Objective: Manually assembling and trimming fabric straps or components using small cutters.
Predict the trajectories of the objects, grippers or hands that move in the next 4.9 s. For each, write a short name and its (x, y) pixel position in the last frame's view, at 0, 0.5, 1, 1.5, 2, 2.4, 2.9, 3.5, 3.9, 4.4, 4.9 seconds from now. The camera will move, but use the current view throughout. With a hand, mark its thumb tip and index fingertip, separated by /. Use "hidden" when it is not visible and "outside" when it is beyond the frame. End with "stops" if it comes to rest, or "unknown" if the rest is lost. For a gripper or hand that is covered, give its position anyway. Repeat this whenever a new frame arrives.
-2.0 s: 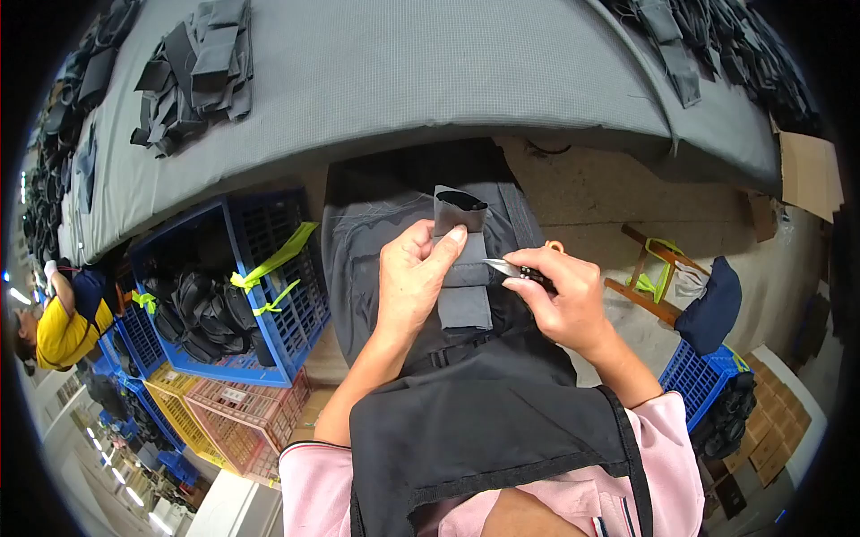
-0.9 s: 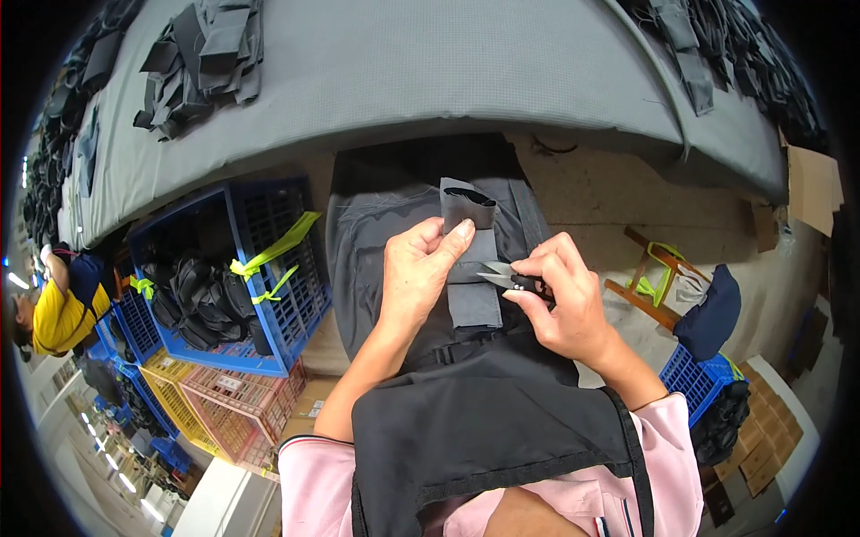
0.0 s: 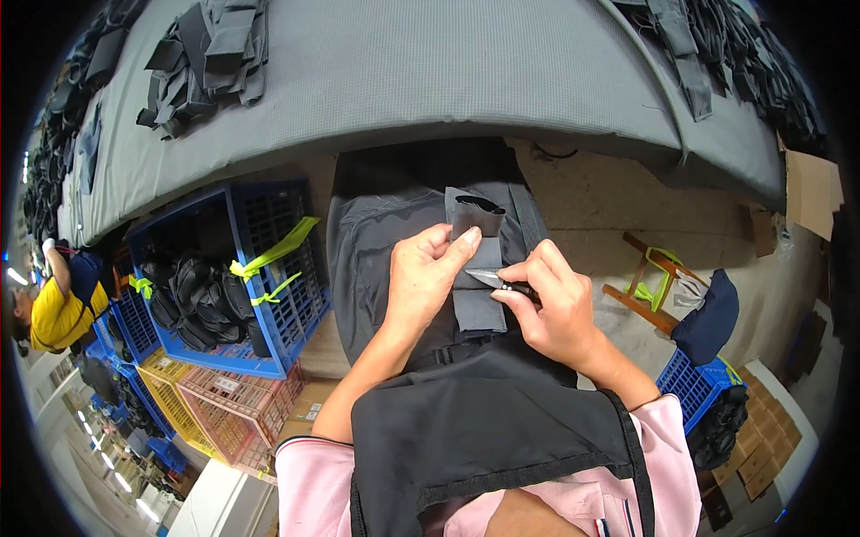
black thread snips with orange loop: (500, 282) (543, 235) (569, 96) (679, 24) (689, 83) (569, 148) (559, 144) (535, 151) (546, 191) (512, 210) (513, 219)
gray fabric strap with pocket: (476, 259) (484, 228) (247, 86) (267, 27) stops
gray fabric strap with pocket: (685, 59) (685, 59) (685, 59) (669, 11) (688, 71) (529, 78) (547, 135) (509, 158) (482, 210) (473, 235) (473, 246)
left hand: (474, 233)/(474, 242) (445, 214)/(462, 226) (237, 95)/(241, 84) (151, 135)/(139, 86) (435, 42)/(446, 7) (541, 106)/(525, 62) (534, 175)/(541, 119) (486, 132)/(494, 133) (466, 145)/(456, 187) (464, 159)/(454, 210) (463, 169)/(450, 218)
right hand: (503, 293)/(513, 279) (522, 249)/(526, 238) (547, 80)/(518, 83) (653, 16)/(679, 8) (675, 79)/(683, 67) (545, 144)/(537, 117) (537, 152)/(535, 123) (543, 175)/(529, 142) (523, 203)/(547, 164) (545, 229)/(522, 199) (535, 240)/(520, 211)

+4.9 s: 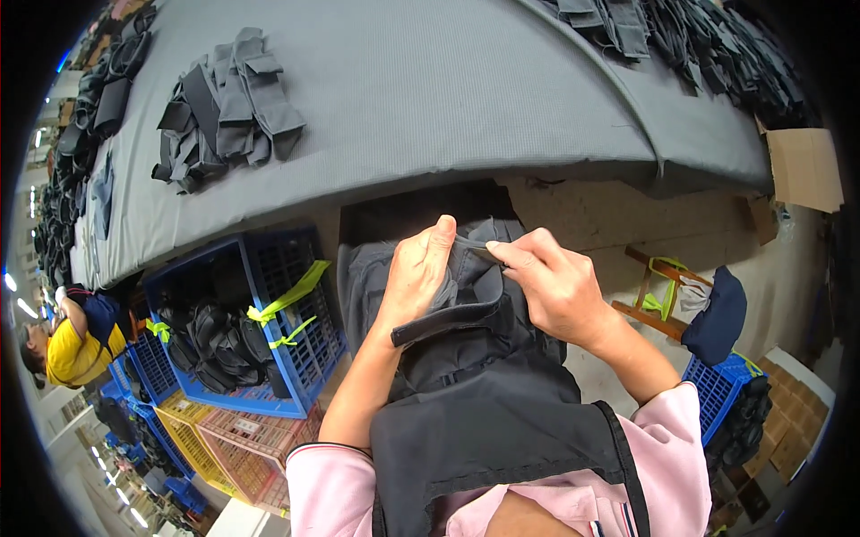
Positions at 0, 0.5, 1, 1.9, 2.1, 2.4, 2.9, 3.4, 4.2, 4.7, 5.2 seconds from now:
black thread snips with orange loop: (494, 255) (480, 282) (472, 287) (505, 305) (515, 305) (514, 283) (507, 282) (504, 281) (492, 301) (483, 304) (481, 302)
gray fabric strap with pocket: (464, 282) (445, 298) (444, 301) (463, 267) (467, 259) (474, 245) (476, 227) (482, 229) (431, 224) stops
left hand: (447, 215)/(442, 259) (451, 231)/(446, 273) (451, 235)/(453, 279) (455, 244)/(451, 243) (459, 264)/(452, 229) (470, 292)/(452, 247) (464, 284)/(443, 240) (469, 288)/(453, 245) (416, 232)/(448, 214) (422, 235)/(450, 218) (421, 236)/(449, 218)
right hand: (518, 271)/(499, 247) (513, 278)/(489, 274) (499, 292)/(492, 283) (511, 302)/(484, 275) (509, 285)/(492, 275) (510, 286)/(495, 261) (517, 292)/(515, 274) (522, 292)/(515, 274) (491, 311)/(494, 288) (489, 312)/(492, 295) (488, 314)/(491, 296)

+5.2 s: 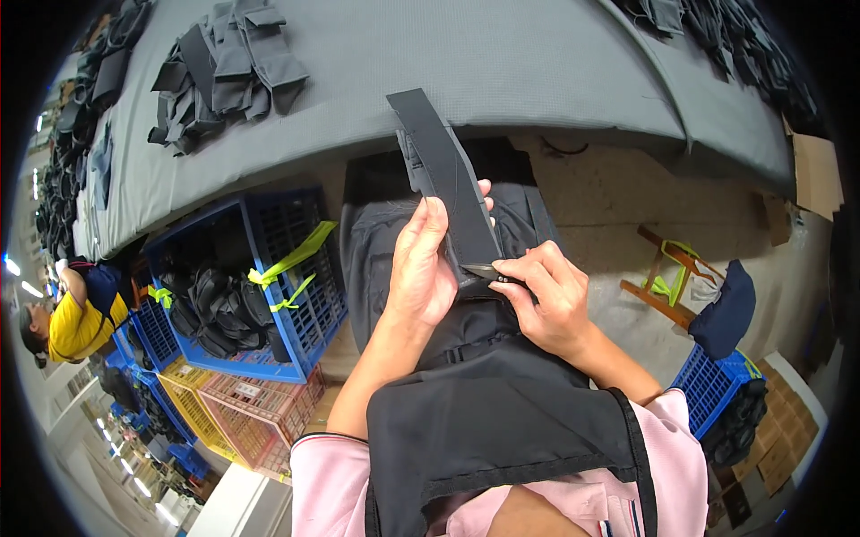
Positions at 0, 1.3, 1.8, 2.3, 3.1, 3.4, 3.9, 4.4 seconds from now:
black thread snips with orange loop: (494, 273) (492, 240) (535, 236) (537, 241) (473, 267) (472, 271) (493, 266) (525, 243)
gray fabric strap with pocket: (449, 185) (456, 194) (457, 197) (465, 199) (443, 212) (452, 213) (445, 209) (459, 192)
left hand: (432, 196)/(463, 179) (439, 214)/(472, 200) (429, 212)/(461, 201) (436, 213)/(468, 205) (443, 221)/(450, 251) (447, 226)/(464, 250) (440, 215)/(464, 239) (446, 226)/(443, 222)
right hand: (500, 286)/(506, 266) (501, 249)/(502, 232) (526, 250)/(533, 228) (528, 246)/(539, 231) (474, 274)/(481, 254) (474, 278)/(476, 257) (479, 284)/(490, 251) (495, 248)/(511, 236)

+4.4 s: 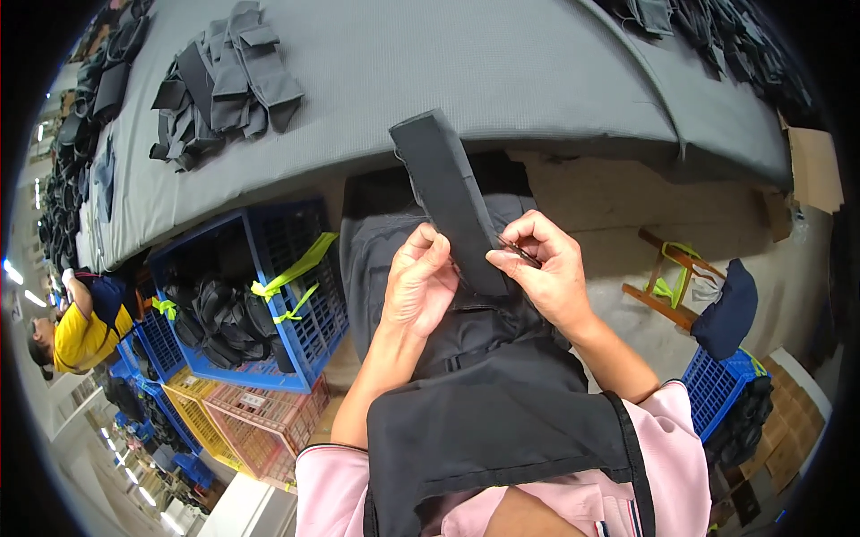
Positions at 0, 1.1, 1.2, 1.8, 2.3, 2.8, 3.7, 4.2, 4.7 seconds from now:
black thread snips with orange loop: (519, 252) (483, 274) (478, 284) (471, 294) (465, 292) (494, 263) (535, 222) (551, 227) (510, 219)
gray fabric strap with pocket: (453, 204) (440, 238) (442, 238) (449, 238) (454, 236) (454, 223) (471, 233) (471, 235) (480, 237)
left hand: (440, 238)/(438, 234) (439, 234)/(454, 246) (442, 231)/(458, 247) (448, 223)/(479, 223) (453, 224)/(492, 215) (436, 226)/(453, 219) (472, 238)/(463, 214) (475, 243)/(463, 212) (484, 252)/(471, 217)
right hand: (489, 258)/(504, 246) (484, 286)/(484, 256) (489, 292)/(483, 267) (479, 303)/(477, 281) (481, 303)/(477, 285) (475, 270)/(481, 250) (523, 227)/(536, 208) (531, 228)/(544, 214) (512, 228)/(515, 206)

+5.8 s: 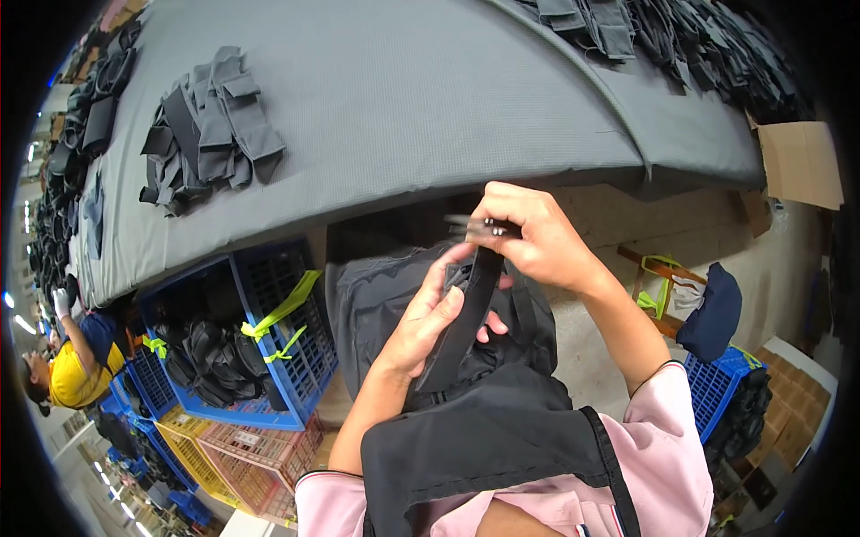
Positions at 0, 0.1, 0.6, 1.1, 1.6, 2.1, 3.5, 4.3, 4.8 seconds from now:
black thread snips with orange loop: (486, 227) (512, 213) (513, 203) (529, 239) (537, 231) (497, 210) (484, 265) (495, 292) (484, 287)
gray fabric strap with pocket: (469, 302) (466, 302) (454, 261) (452, 246) (455, 247) (460, 281) (452, 256) (461, 262) (462, 262)
left hand: (457, 289)/(458, 238) (462, 295)/(475, 254) (466, 291)/(462, 252) (473, 280)/(461, 239) (477, 281)/(468, 234) (469, 277)/(470, 253) (460, 279)/(440, 248) (466, 283)/(454, 274) (466, 292)/(455, 277)
right hand: (484, 233)/(477, 224) (482, 223)/(486, 225) (494, 224)/(494, 226) (515, 250)/(530, 221) (529, 237)/(536, 221) (480, 220)/(482, 211) (485, 274)/(486, 255) (489, 297)/(479, 281) (487, 297)/(486, 274)

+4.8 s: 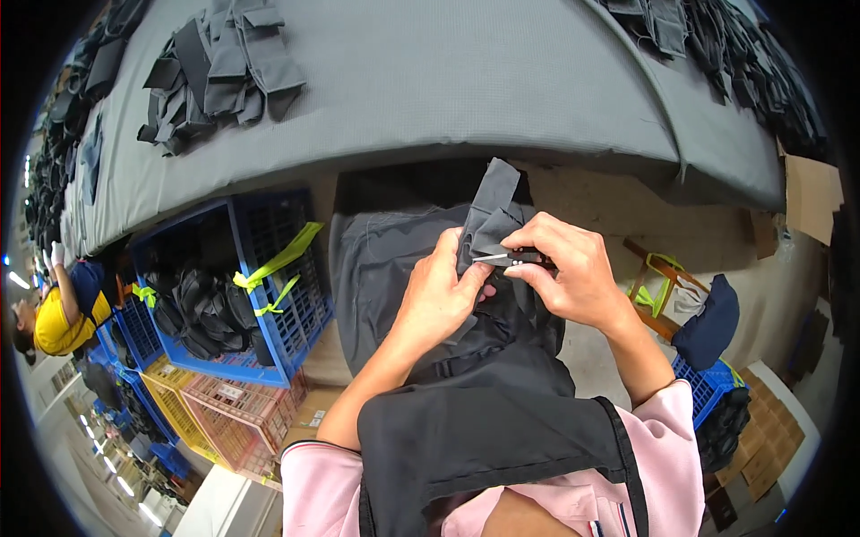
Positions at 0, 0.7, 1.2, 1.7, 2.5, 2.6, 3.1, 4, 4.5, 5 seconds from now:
black thread snips with orange loop: (512, 258) (559, 236) (532, 227) (549, 235) (517, 228) (515, 231) (507, 235) (522, 236) (518, 223) (507, 273)
gray fabric strap with pocket: (488, 228) (475, 242) (478, 241) (481, 242) (491, 232) (491, 232) (489, 234) (498, 240) (494, 233) (426, 210)
left hand: (489, 261)/(478, 243) (482, 258)/(476, 231) (485, 259)/(481, 230) (485, 262)/(482, 227) (493, 267)/(475, 218) (493, 267)/(474, 218) (494, 269)/(469, 222) (501, 273)/(475, 235) (492, 261)/(480, 228) (416, 200)/(427, 182)
right hand: (513, 269)/(517, 244) (542, 249)/(549, 230) (528, 234)/(537, 213) (530, 235)/(542, 217) (517, 241)/(522, 215) (517, 242)/(521, 217) (513, 246)/(517, 224) (517, 247)/(520, 221) (514, 228)/(517, 211) (503, 286)/(505, 266)

